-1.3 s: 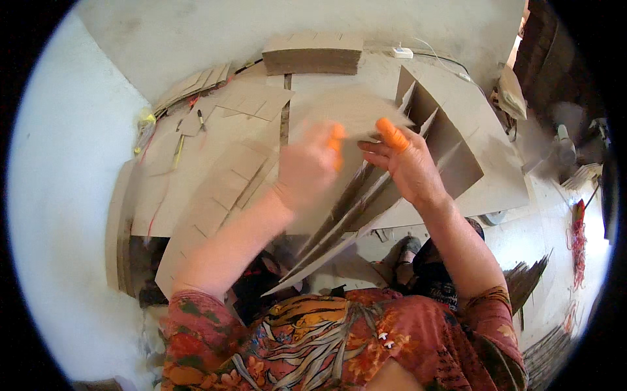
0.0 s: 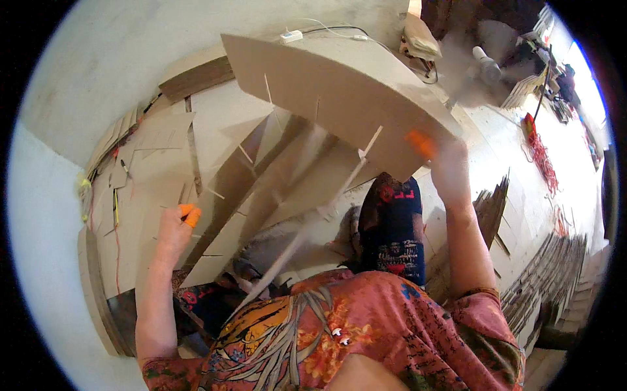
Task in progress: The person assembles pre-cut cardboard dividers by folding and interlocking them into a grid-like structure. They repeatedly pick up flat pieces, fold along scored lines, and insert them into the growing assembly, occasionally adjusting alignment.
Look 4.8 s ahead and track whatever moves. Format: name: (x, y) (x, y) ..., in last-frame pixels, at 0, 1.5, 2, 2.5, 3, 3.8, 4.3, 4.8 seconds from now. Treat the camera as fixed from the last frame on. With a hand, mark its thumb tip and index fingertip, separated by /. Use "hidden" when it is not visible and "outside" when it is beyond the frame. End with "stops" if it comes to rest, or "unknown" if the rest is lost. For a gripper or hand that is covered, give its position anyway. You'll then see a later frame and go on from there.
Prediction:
cardboard divider grid assembly: (294, 171) (305, 162) (301, 164) (300, 161) (288, 165) (299, 148) (252, 148) (252, 148)
short slotted cardboard piece: (338, 103) (311, 127) (318, 135) (320, 137) (310, 136) (335, 114) (327, 111) (327, 111)
short slotted cardboard piece: (162, 132) (162, 132) (162, 132) (162, 132) (162, 132) (168, 133) (162, 117) (277, 69)
left hand: (198, 212)/(195, 213) (321, 194)/(319, 185) (251, 140)/(242, 139) (251, 148)/(253, 121) (245, 141)/(246, 128) (197, 144)/(185, 143) (175, 139)/(171, 125) (216, 106)/(189, 81)
right hand: (417, 138)/(409, 128) (382, 162)/(378, 153) (387, 174)/(373, 142) (399, 167)/(373, 134) (379, 153)/(353, 128) (399, 140)/(398, 128) (328, 137)/(325, 109) (380, 118)/(375, 102)

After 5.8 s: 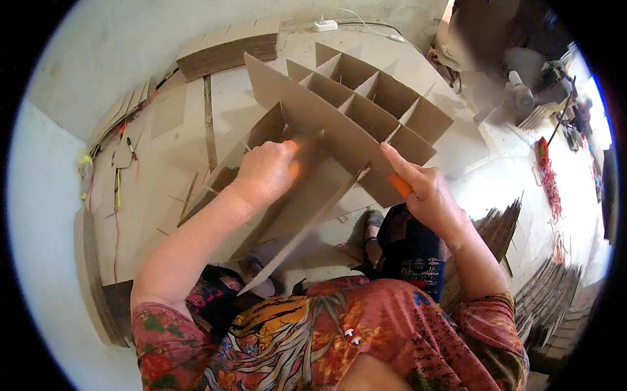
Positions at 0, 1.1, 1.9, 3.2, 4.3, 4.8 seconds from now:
cardboard divider grid assembly: (328, 142) (336, 134) (341, 133) stops
short slotted cardboard piece: (361, 112) (377, 101) (383, 97) hidden (379, 106) (379, 106)
short slotted cardboard piece: (323, 127) (332, 118) (343, 117) hidden (357, 127) (357, 127)
short slotted cardboard piece: (168, 109) (168, 109) (171, 117) (266, 115) (326, 148) (330, 154)
left hand: (292, 163)/(288, 152) (191, 131)/(174, 129) (199, 141)/(192, 140) (236, 111)/(219, 84) (249, 121)/(249, 118) (325, 226)/(312, 207)
right hand: (402, 183)/(386, 144) (412, 160)/(404, 131) (415, 161)/(407, 132) (390, 130)/(382, 114) (428, 202)/(424, 192) (405, 194)/(399, 187)

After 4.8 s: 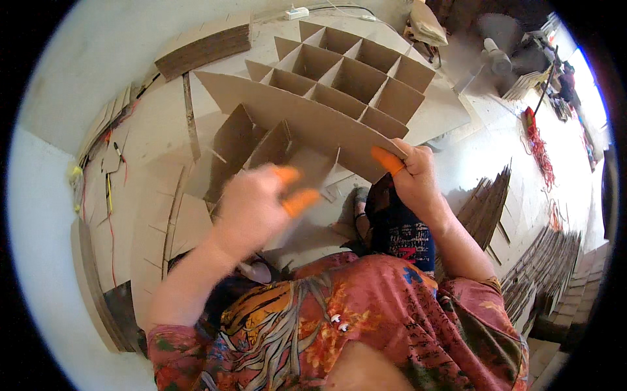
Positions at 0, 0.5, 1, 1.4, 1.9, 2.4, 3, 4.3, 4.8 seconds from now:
cardboard divider grid assembly: (323, 103) (327, 102) (329, 99) (322, 106) (333, 98) (317, 89) (314, 88) (308, 92) (310, 96)
short slotted cardboard piece: (353, 76) (357, 74) (362, 70) (354, 73) (367, 59) (342, 45) (342, 47) (333, 46) hidden
short slotted cardboard piece: (331, 100) (337, 99) (340, 98) (334, 97) (350, 83) (327, 68) (328, 74) (328, 75) (308, 70)
short slotted cardboard piece: (299, 119) (299, 117) (303, 119) (303, 122) (324, 113) (295, 99) (302, 106) stops
stack of short slotted cardboard pieces: (203, 47) (203, 47) (203, 47) (203, 47) (203, 47) (203, 47) (209, 43) (217, 44) (218, 46)
left hand: (306, 194)/(291, 178) (305, 176)/(300, 174) (315, 176)/(306, 167) (224, 134)/(218, 136) (198, 121)/(199, 123) (178, 94)/(164, 91) (167, 53)/(153, 61) (191, 88)/(190, 96) (191, 57)/(190, 64)
right hand: (382, 156)/(376, 149) (390, 160)/(379, 153) (385, 160)/(382, 152) (384, 163)/(365, 131) (401, 136)/(382, 113) (363, 113)/(362, 95) (363, 126)/(354, 110) (350, 119)/(341, 105) (233, 14)/(253, 19)

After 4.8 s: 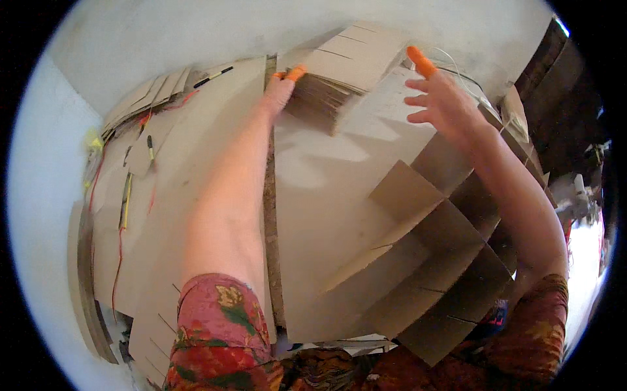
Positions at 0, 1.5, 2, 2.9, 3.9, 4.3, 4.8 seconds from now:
cardboard divider grid assembly: (460, 225) (491, 218) (477, 231) (483, 278) stops
short slotted cardboard piece: hidden (518, 189) (507, 208) (515, 210) stops
short slotted cardboard piece: (470, 191) (493, 206) (476, 228) (491, 235) stops
short slotted cardboard piece: (446, 230) (454, 233) (426, 257) hidden (471, 284) stops
stack of short slotted cardboard pieces: (343, 73) (245, 141) (235, 143) stops
short slotted cardboard piece: hidden hidden (227, 128) (429, 328) (413, 286) (413, 292) (414, 298)
left hand: (303, 70)/(291, 76) (297, 199)/(285, 187) (290, 148)/(288, 127) (398, 376)/(421, 370) (342, 340)/(344, 328) (354, 344)/(353, 329) (377, 333)/(376, 332)
right hand: (420, 58)/(417, 70) (483, 268)/(501, 237) (469, 280)/(468, 270) (496, 321)/(484, 312) (478, 320)/(480, 312) (474, 321)/(475, 315) (471, 325)/(471, 320)

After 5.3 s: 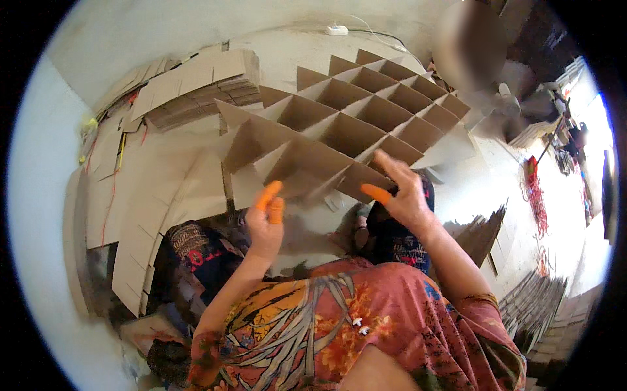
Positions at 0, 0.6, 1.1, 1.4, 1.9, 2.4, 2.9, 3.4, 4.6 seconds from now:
cardboard divider grid assembly: (343, 122) (353, 116) (377, 120) (433, 144) (558, 220) hidden hidden hidden hidden
stack of short slotted cardboard pieces: (196, 88) (196, 88) (196, 88) (196, 88) (196, 88) (196, 88) (196, 88) (208, 86) (252, 68)
left hand: (278, 199)/(275, 185) (238, 171)/(222, 159) (347, 207)/(347, 184) (320, 223)/(323, 203) (315, 233)/(317, 223) (159, 206)/(155, 198) (153, 153)/(154, 155) (160, 108)/(164, 116) (130, 274)/(133, 273)
right hand: (370, 184)/(377, 156) (377, 120)/(389, 98) (353, 166)/(374, 141) (434, 179)/(435, 158) (506, 280)/(521, 264) (458, 306)/(467, 303) (436, 186)/(445, 172) (289, 110)/(287, 96) (336, 171)/(333, 160)

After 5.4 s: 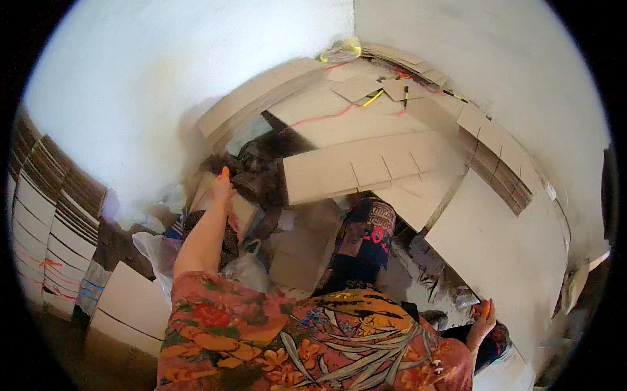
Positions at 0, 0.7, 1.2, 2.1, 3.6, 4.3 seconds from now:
stack of long slotted cardboard strips: (260, 98) (259, 100) (260, 98) (286, 107) (350, 161) (345, 159)
left hand: (224, 168)/(225, 175) (200, 146)/(206, 156) (203, 149)/(221, 153) (257, 121)/(259, 132) (277, 206)/(282, 180) (296, 135)/(282, 132)
right hand: (485, 304)/(489, 296) (472, 306)/(470, 305) (455, 306)/(453, 306) (446, 312)/(446, 309) (449, 311)/(450, 307) (443, 313)/(443, 310)

